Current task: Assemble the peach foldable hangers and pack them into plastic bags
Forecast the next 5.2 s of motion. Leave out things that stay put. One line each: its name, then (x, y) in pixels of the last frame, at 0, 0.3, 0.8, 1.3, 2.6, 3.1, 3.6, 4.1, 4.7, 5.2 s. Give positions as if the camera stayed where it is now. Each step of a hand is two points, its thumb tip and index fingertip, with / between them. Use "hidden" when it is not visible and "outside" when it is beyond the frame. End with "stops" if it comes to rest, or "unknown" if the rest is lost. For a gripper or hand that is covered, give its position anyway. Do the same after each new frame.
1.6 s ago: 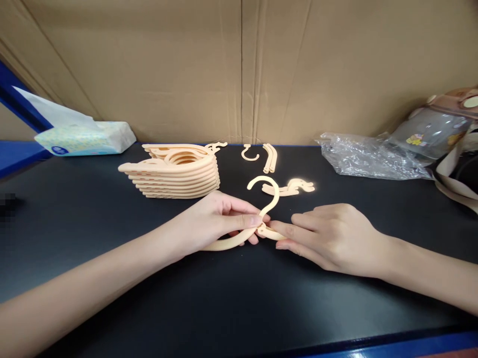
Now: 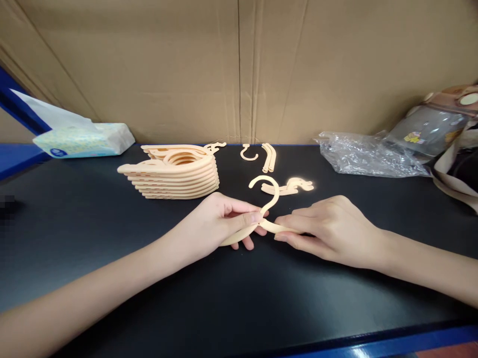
peach foldable hanger: (260, 222) (262, 220) (261, 216) (271, 220) (296, 215) (296, 215) (300, 217) (299, 217) (298, 214) (299, 212)
left hand: (267, 215)/(271, 232) (274, 230)/(271, 233) (273, 224)/(263, 233) (274, 240)/(274, 223) (263, 229)/(272, 217) (261, 222)/(262, 222) (265, 224)/(267, 224) (260, 218)/(262, 218) (256, 215)/(257, 217) (265, 224)/(270, 217)
right hand: (282, 234)/(283, 234) (282, 233)/(288, 227) (292, 204)/(283, 196) (286, 211)/(278, 205) (304, 181)/(300, 181) (309, 189)/(315, 191) (311, 185)/(314, 189) (309, 181)/(311, 188) stops

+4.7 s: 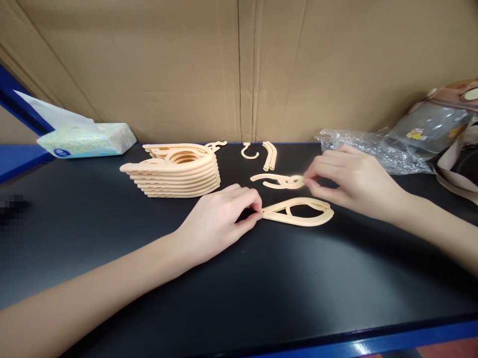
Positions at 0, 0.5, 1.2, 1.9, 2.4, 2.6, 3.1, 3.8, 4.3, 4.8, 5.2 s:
peach foldable hanger: (299, 211) (300, 209) (300, 208) (300, 207) (302, 213) (300, 210) (296, 212) (296, 200) (303, 192) stops
small peach hanger clip: (279, 179) (280, 180) (280, 181) (277, 182) (278, 210) (276, 219) (260, 205) (248, 197) (252, 212) (256, 214) (259, 219)
left hand: (256, 212)/(258, 215) (265, 221)/(271, 214) (263, 215)/(266, 207) (266, 211)/(261, 214) (271, 219)/(277, 203) (276, 222)/(272, 213) (267, 210)/(250, 211) (255, 196)/(244, 213) (256, 212)/(247, 222) (259, 217)/(248, 226) (264, 224)/(250, 235)
right hand: (310, 178)/(311, 187) (308, 179)/(311, 186) (308, 179)/(311, 187) (305, 181)/(309, 189) (286, 202)/(299, 220) (284, 208)/(309, 227) (286, 229)/(293, 229) (285, 226)/(293, 226) (285, 220)/(286, 217) (284, 223)/(275, 218) (282, 227)/(274, 221)

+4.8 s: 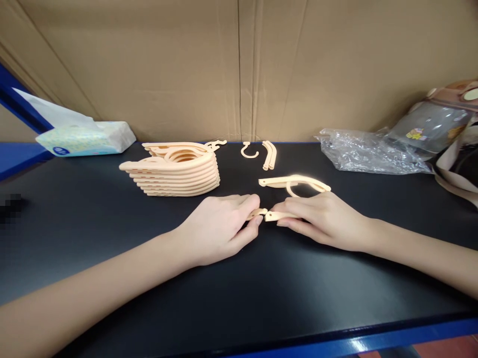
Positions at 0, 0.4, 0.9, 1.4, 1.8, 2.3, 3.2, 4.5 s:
peach foldable hanger: (300, 194) (302, 191) (300, 194) (297, 200) (298, 202) (298, 204) (296, 201) (292, 203)
small peach hanger clip: (255, 213) (258, 218) (260, 225) (259, 232) hidden hidden hidden (282, 213)
left hand: (258, 216)/(247, 225) (263, 223)/(249, 234) (266, 232)/(250, 235) (263, 235)/(249, 239) (264, 230)/(247, 235) (266, 240)/(250, 237) (273, 238)/(255, 237) (254, 223)/(267, 224)
right hand: (283, 222)/(274, 217) (281, 226)/(273, 220) (283, 229)/(279, 227) (285, 233)/(279, 232) (283, 236)/(276, 238) (282, 237)/(275, 229) (281, 236)/(274, 230) (294, 186)/(286, 186)

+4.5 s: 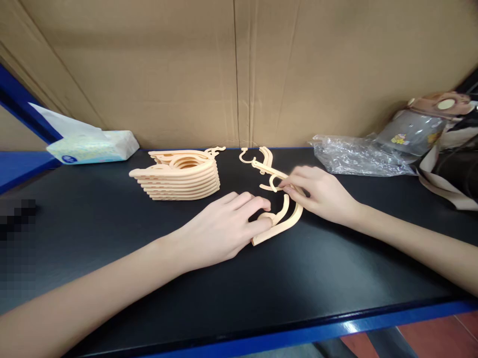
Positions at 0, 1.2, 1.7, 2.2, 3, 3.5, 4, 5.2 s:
peach foldable hanger: (285, 204) (276, 209) (263, 225) (247, 225) (238, 222) (238, 222) (246, 220) (245, 212)
small peach hanger clip: (276, 214) hidden (253, 204) (255, 203) (256, 198) (256, 197) (260, 193) (258, 190)
small peach hanger clip: (272, 188) (272, 188) (272, 188) (272, 188) (284, 186) (294, 192) (292, 188) (290, 194)
left hand: (251, 223)/(263, 224) (251, 212)/(256, 210) (253, 210)/(248, 198) (247, 212)/(251, 207) (239, 204)/(245, 208) (242, 205)/(248, 208) (263, 231)/(264, 228) (260, 220)/(248, 229)
right hand: (287, 188)/(280, 189) (282, 214)/(288, 212) (278, 255)/(273, 233) (277, 226)/(271, 211) (288, 186)/(285, 176) (292, 185)/(300, 186) (304, 184)/(284, 180) (290, 195)/(288, 196)

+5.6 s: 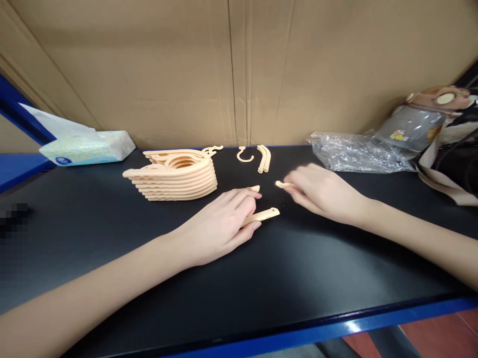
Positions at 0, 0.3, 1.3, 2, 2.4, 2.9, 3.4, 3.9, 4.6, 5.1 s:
small peach hanger clip: (254, 188) (258, 191) (258, 187) (262, 190) stops
small peach hanger clip: (285, 185) (287, 192) (284, 198) (285, 203) (284, 206) (282, 209) (286, 206) (287, 205) (289, 205) (288, 211)
left hand: (260, 222)/(248, 230) (259, 218)/(247, 227) (258, 215)/(264, 211) (259, 220)/(265, 218) (260, 220)/(265, 217) (260, 222)/(260, 222) (261, 222)/(261, 222) (261, 223)/(259, 226) (261, 224)/(259, 224) (262, 224)/(256, 231)
right hand: (286, 188)/(290, 193) (288, 195)/(290, 202) (279, 216)/(283, 212) (277, 209)/(277, 214) (280, 212)/(281, 209) (279, 211)/(291, 208) (278, 213)/(280, 210) (275, 217)/(299, 217) (276, 215)/(300, 218) (278, 217)/(292, 217)

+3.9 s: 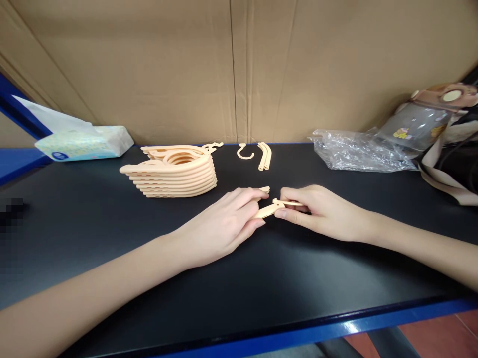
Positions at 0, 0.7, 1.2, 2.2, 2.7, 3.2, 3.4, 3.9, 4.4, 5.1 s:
left hand: (261, 221)/(259, 224) (261, 222)/(259, 222) (262, 222)/(256, 230) (262, 224)/(254, 229) (262, 222)/(256, 228) (261, 223)/(254, 229) (262, 225)/(252, 231) (262, 225)/(252, 230) (262, 223)/(256, 229) (262, 223)/(252, 231)
right hand: (275, 215)/(300, 216) (277, 213)/(301, 216) (279, 216)/(292, 215) (280, 216)/(291, 216) (277, 218)/(275, 213) (277, 218)/(278, 220) (276, 219)/(276, 222) (275, 221)/(277, 225) (276, 217)/(276, 218) (275, 219)/(278, 225)

